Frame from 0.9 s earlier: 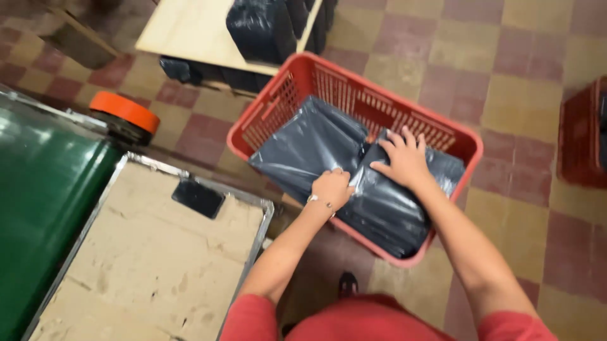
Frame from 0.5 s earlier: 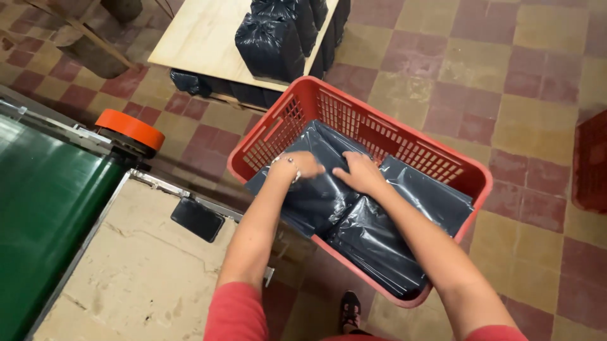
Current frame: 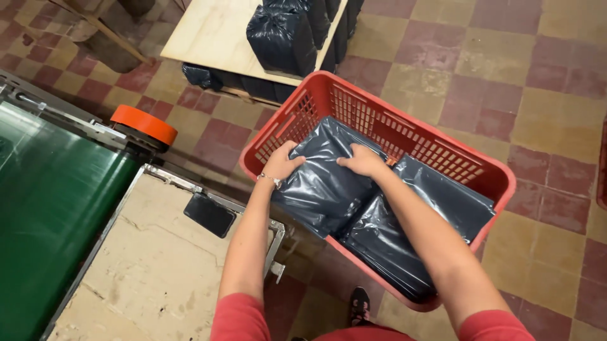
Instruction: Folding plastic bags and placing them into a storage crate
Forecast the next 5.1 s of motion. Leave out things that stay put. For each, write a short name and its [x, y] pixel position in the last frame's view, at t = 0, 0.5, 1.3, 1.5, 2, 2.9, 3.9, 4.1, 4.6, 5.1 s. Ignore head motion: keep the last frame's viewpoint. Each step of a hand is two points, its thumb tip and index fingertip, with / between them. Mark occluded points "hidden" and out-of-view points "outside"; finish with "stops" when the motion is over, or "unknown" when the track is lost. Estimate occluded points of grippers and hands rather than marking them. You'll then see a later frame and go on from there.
left hand: [307, 158]/[301, 149] [326, 204]/[310, 195] [322, 254]/[315, 245] outside/[255, 340] outside outside outside outside outside outside
right hand: [334, 160]/[347, 150] [338, 146]/[330, 112] [267, 169]/[266, 152] [200, 254]/[199, 248] [141, 329]/[140, 329] [75, 265]/[87, 266] outside outside outside outside

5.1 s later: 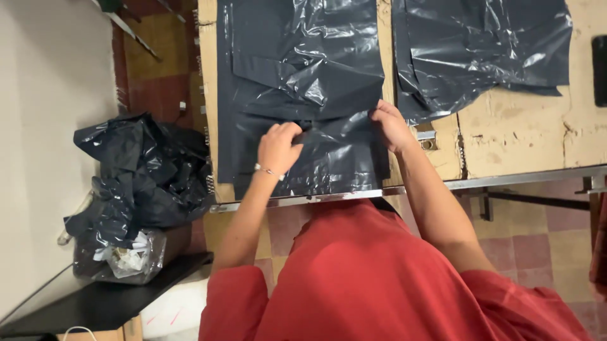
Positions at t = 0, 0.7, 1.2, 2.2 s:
stack of flat black plastic bags: [303, 83] [304, 81] [298, 77] [290, 62]
left hand: [301, 147]/[299, 136] [280, 108]/[279, 109] [272, 159]/[272, 160] [268, 170]/[261, 148]
right hand: [367, 120]/[362, 110] [369, 139]/[374, 137] [364, 102]/[383, 100] [349, 83]/[363, 51]

